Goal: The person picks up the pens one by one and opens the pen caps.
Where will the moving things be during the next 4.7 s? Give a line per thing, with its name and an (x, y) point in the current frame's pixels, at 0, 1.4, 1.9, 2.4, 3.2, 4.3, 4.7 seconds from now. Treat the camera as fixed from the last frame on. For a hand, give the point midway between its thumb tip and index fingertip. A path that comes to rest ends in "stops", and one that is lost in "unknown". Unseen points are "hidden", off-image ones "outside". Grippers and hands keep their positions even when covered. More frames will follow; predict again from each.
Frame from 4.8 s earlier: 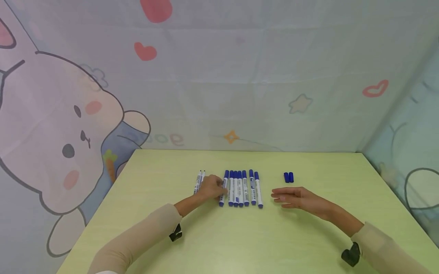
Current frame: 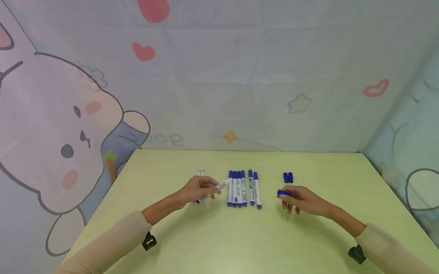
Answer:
white marker with blue end: (215, 189) (190, 178) (187, 183) (188, 186) stops
blue marker cap: (283, 193) (279, 196) (279, 197) (279, 200) (278, 201) (280, 193) (283, 190)
left hand: (218, 185) (197, 168) (194, 173) stops
right hand: (276, 196) (272, 198) (271, 199) (270, 201) (271, 203) (274, 196) (276, 189)

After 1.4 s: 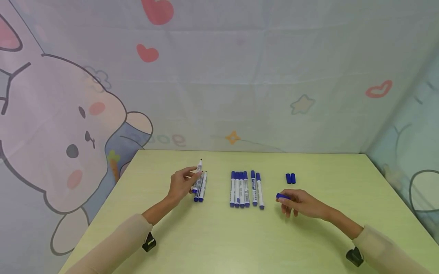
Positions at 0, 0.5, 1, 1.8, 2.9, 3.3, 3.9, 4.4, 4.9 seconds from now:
white marker with blue end: (198, 177) (194, 182) (194, 185) (194, 186) (195, 187) (195, 187) (191, 182) stops
blue marker cap: (282, 196) (282, 197) (281, 200) (281, 202) (282, 194) (286, 190) (288, 184) (295, 178) (301, 174)
left hand: (200, 169) (196, 173) (196, 176) (195, 176) (196, 177) (196, 177) (197, 168) (212, 171) (223, 181)
right hand: (275, 199) (274, 200) (273, 202) (273, 204) (276, 196) (278, 190) (281, 184) (288, 175) (294, 170)

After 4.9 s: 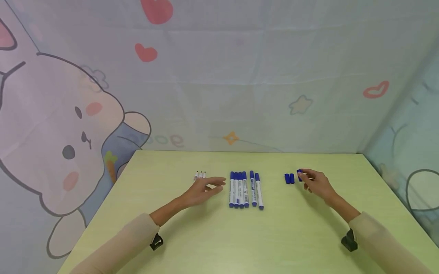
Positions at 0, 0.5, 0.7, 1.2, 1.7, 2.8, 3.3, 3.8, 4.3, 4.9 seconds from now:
right hand: (293, 170) (294, 173) (293, 174) (291, 174) (290, 174) (286, 180) (272, 186) (271, 190) (270, 193) (270, 194)

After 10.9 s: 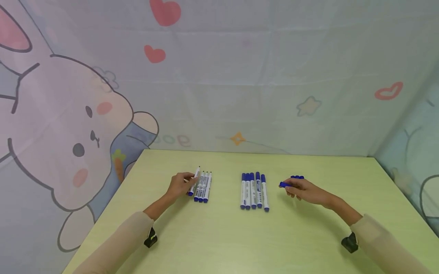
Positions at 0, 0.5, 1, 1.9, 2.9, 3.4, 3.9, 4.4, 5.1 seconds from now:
blue marker cap: (284, 185) (284, 186) (284, 187) (287, 186) (299, 180) (310, 173) (310, 177) (308, 179) (307, 180)
left hand: (197, 175) (196, 179) (197, 179) (197, 177) (220, 169) (232, 183) (232, 186) stops
right hand: (279, 186) (279, 186) (279, 188) (282, 188) (292, 179) (301, 172) stops

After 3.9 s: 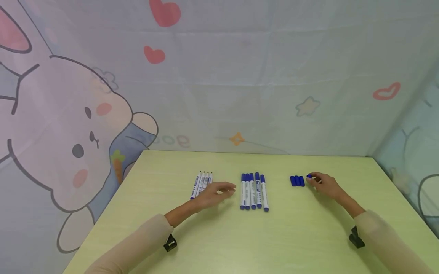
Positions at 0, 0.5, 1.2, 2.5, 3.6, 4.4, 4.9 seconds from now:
white marker with blue cap: (243, 192) (243, 192) (243, 192) (243, 192) (243, 192) (236, 191) (231, 189)
left hand: (232, 186) (233, 187) (234, 187) (236, 186) (239, 180) (235, 188) (233, 179)
right hand: (301, 175) (300, 175) (301, 175) (286, 177) (276, 186) stops

